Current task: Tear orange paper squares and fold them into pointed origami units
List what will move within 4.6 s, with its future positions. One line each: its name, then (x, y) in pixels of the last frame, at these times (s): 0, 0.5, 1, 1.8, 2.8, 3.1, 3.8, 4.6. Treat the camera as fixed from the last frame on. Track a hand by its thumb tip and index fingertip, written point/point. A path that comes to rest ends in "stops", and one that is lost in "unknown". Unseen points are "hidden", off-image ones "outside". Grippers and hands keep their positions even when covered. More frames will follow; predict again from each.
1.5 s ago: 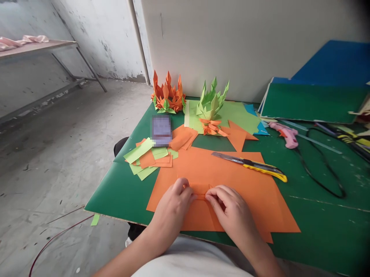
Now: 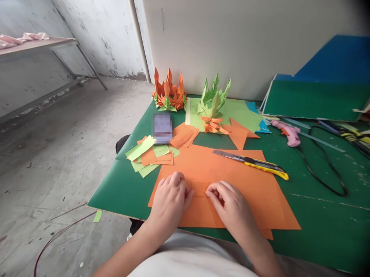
small folded orange paper piece: (199, 190) (201, 189) (202, 190) (202, 183) (200, 189) (200, 189) (200, 191) (205, 189)
left hand: (188, 188)/(185, 196) (184, 202)/(198, 202) (184, 202)/(200, 198) (195, 188)/(201, 187) (189, 192)/(195, 194) (185, 195)/(195, 198) (188, 199)/(195, 197) (196, 191)/(199, 194)
right hand: (210, 190)/(210, 197) (218, 193)/(210, 198) (222, 197)/(208, 199) (209, 184)/(202, 185) (213, 191)/(204, 190) (213, 191)/(204, 191) (214, 194)/(203, 191) (213, 190)/(207, 191)

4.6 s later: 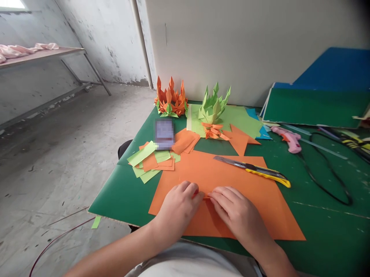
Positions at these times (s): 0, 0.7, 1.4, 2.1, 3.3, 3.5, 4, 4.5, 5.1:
small folded orange paper piece: (206, 196) (208, 186) (206, 187) (208, 184) (210, 190) (212, 189) (204, 186) stops
left hand: (197, 198)/(201, 201) (209, 189)/(207, 193) (204, 182)/(200, 197) (202, 182)/(199, 192) (204, 188)/(200, 199) (206, 191)/(204, 197) (203, 184)/(200, 190) (203, 186)/(205, 181) (204, 186)/(204, 182)
right hand: (215, 197)/(208, 198) (213, 187)/(213, 165) (212, 185)/(211, 170) (208, 186)/(206, 174) (208, 189)/(206, 184) (209, 188)/(211, 177) (213, 190)/(213, 192) (213, 193)/(207, 195) (214, 193)/(208, 196)

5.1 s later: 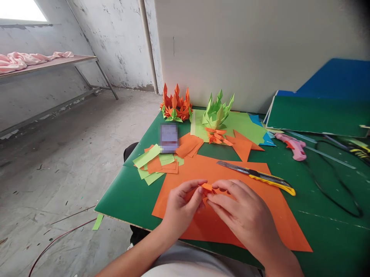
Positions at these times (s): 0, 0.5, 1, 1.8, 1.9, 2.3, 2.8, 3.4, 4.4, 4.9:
small folded orange paper piece: (207, 189) (206, 188) (204, 186) (205, 194) (205, 194) (204, 195) (203, 195) (206, 199) (211, 203) (211, 203)
left hand: (208, 189)/(208, 185) (209, 190)/(208, 186) (208, 190)/(210, 183) (211, 192)/(208, 186) (211, 192)/(209, 187) (208, 192)/(208, 190) (206, 198)/(208, 188) (213, 198)/(206, 194) (216, 205)/(210, 203) (222, 210)/(212, 205)
right hand: (217, 196)/(211, 199) (213, 201)/(210, 196) (212, 201)/(207, 192) (217, 194)/(212, 193) (217, 194)/(212, 194) (214, 195)/(210, 196) (214, 196)/(209, 195) (215, 196)/(211, 196) (218, 202)/(218, 204) (220, 198)/(224, 211)

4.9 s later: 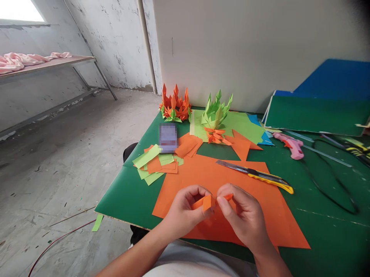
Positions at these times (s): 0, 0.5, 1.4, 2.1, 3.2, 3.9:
small folded orange paper piece: (210, 202) (207, 198) (206, 199) (205, 200) (207, 196) (209, 193)
left hand: (221, 209)/(211, 204) (218, 201)/(207, 198) (213, 203)/(210, 200) (218, 204)/(210, 201) (218, 201)/(207, 198) (192, 174)/(194, 167)
right hand: (220, 197)/(224, 210) (222, 191)/(214, 203) (220, 190)/(219, 196) (224, 191)/(225, 184) (217, 198)/(213, 200) (220, 193)/(221, 195)

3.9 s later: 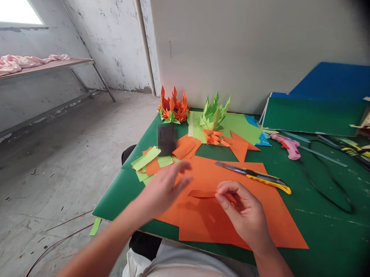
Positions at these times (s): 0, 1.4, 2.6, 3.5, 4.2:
small folded orange paper piece: (208, 195) (219, 175) (218, 142) (214, 152) (214, 155)
left hand: (191, 176)/(192, 169) (228, 182)/(216, 172) (220, 145)/(213, 144) (209, 150)/(205, 157) (211, 151)/(206, 158)
right hand: (219, 194)/(219, 196) (221, 183)/(232, 184) (221, 142)/(219, 139) (215, 151)/(213, 150) (215, 156)/(214, 152)

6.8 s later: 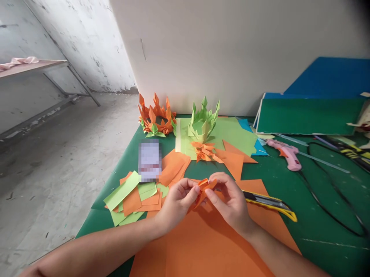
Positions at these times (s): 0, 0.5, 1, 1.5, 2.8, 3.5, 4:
small folded orange paper piece: (204, 189) (201, 187) (201, 187) (201, 185) (194, 182) (197, 186) (200, 189)
left hand: (201, 184)/(198, 193) (198, 183)/(195, 190) (200, 185)/(203, 185) (198, 183)/(201, 180) (198, 182)/(197, 179) (198, 180)/(199, 186) (203, 188)/(201, 186)
right hand: (208, 189)/(211, 185) (207, 191)/(206, 192) (205, 191)/(205, 195) (206, 192)/(201, 194) (203, 194)/(198, 185) (204, 193)/(198, 189) (207, 194)/(202, 188)

